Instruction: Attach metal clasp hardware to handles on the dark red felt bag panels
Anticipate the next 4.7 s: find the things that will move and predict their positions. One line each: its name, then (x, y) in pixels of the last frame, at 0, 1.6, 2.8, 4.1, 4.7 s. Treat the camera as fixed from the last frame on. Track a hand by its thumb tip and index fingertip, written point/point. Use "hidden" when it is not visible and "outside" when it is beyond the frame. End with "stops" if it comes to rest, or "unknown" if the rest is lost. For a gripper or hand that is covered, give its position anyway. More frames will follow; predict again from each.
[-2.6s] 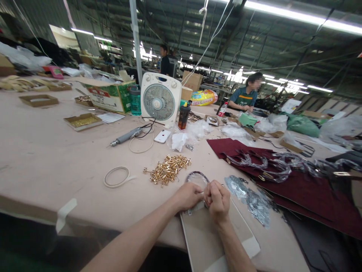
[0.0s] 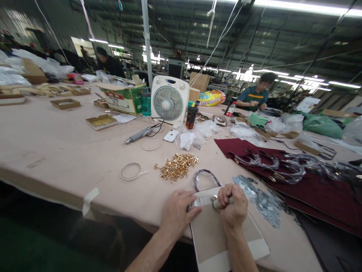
wrapped cylindrical pressing tool: (224, 202) (202, 205) (196, 190) (197, 200) (209, 209)
left hand: (199, 209)/(199, 198) (193, 204)/(200, 204) (200, 216)/(198, 200) (200, 217)/(198, 203) (203, 221)/(198, 197)
right hand: (234, 185)/(229, 197) (203, 190)/(200, 203) (200, 166)/(197, 176) (207, 177)/(205, 195) (220, 191)/(215, 205)

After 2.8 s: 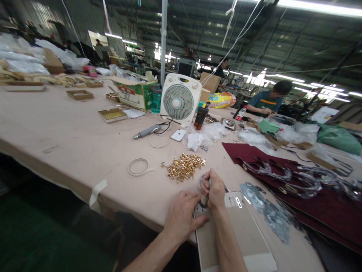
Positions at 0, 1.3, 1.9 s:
wrapped cylindrical pressing tool: (205, 193) (208, 204) (218, 215)
right hand: (211, 170)/(206, 179) (221, 183)/(217, 200) (231, 198)/(225, 212)

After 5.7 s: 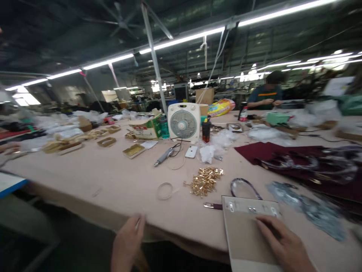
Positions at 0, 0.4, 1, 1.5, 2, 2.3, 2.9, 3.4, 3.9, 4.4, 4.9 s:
beige bag panel with handle: (253, 236) (259, 239) (262, 237) stops
strip of masking tape: hidden hidden (245, 244) (248, 237) (249, 234) (248, 236) (246, 237) (244, 232) stops
small torn piece of masking tape: hidden hidden hidden hidden hidden hidden hidden (266, 240) (280, 208) (277, 207) (275, 208)
right hand: (259, 226)/(257, 221) (262, 220)/(257, 220) (250, 243)/(245, 236) (251, 239)/(248, 240) (252, 237)/(250, 238) (251, 237)/(248, 238) (251, 236)/(252, 243) (267, 237)/(267, 241) (281, 204)/(282, 210) (276, 205)/(280, 213) (273, 210)/(270, 197)

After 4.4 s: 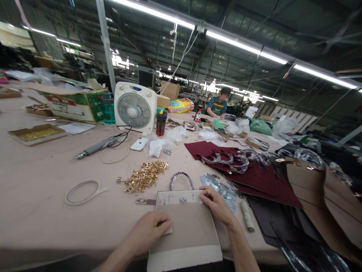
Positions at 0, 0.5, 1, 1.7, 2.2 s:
left hand: (170, 223)/(168, 233) (171, 223)/(168, 233) (172, 229)/(174, 233) (168, 237)/(173, 206) (165, 230)/(169, 230)
right hand: (201, 195)/(203, 201) (198, 200)/(199, 189) (199, 190)/(200, 189) (167, 231)/(164, 223) (168, 228)/(166, 232)

